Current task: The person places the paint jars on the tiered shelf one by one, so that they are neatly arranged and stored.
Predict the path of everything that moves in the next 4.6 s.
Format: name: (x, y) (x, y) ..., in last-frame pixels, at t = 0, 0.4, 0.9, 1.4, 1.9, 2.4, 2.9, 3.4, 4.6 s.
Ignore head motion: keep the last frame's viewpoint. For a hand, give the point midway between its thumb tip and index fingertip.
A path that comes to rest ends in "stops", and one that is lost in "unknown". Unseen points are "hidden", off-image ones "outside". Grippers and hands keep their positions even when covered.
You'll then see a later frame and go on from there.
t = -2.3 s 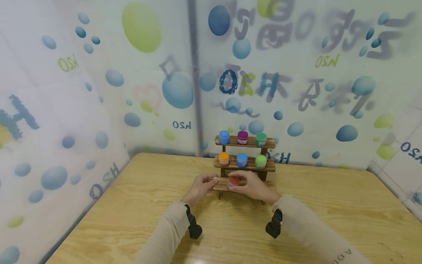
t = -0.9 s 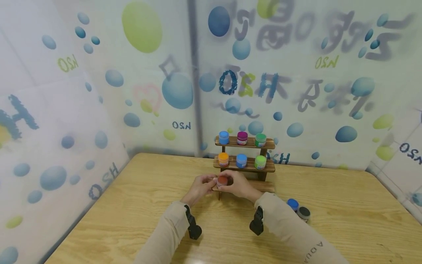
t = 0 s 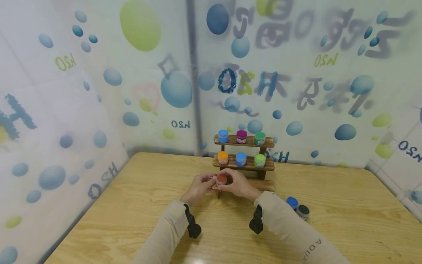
right hand: (214, 181) (216, 179) (222, 181) (243, 181) (269, 180) (289, 187) (295, 199) (295, 205) (299, 206)

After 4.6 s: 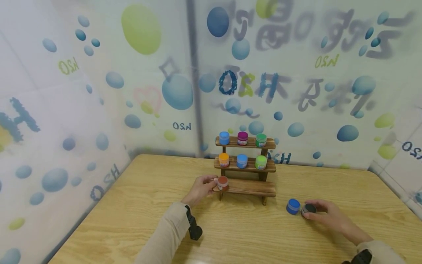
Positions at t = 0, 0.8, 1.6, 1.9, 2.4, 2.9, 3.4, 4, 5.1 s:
black paint jar: (309, 211) (307, 193) (265, 184) (253, 185) (243, 185) stops
right hand: (301, 208) (299, 189) (258, 184) (246, 184) (236, 184) stops

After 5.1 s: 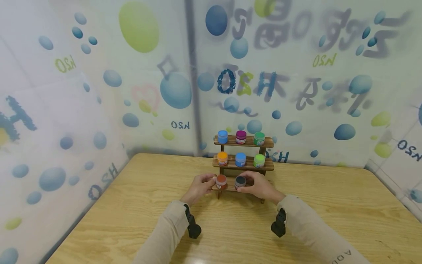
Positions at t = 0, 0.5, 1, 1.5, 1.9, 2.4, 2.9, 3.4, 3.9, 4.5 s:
right hand: (234, 185) (237, 184) (251, 184) (270, 183) (281, 186) (286, 195) (283, 200) (283, 202) (283, 202) (284, 196)

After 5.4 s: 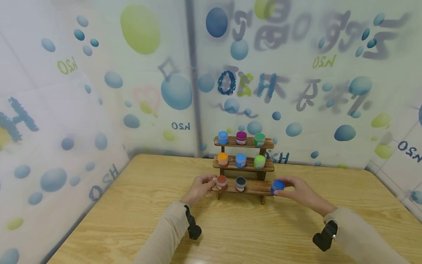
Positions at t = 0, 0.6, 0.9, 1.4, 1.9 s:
dark blue paint jar: (278, 188) (265, 186) (262, 186) stops
right hand: (271, 185) (257, 185) stops

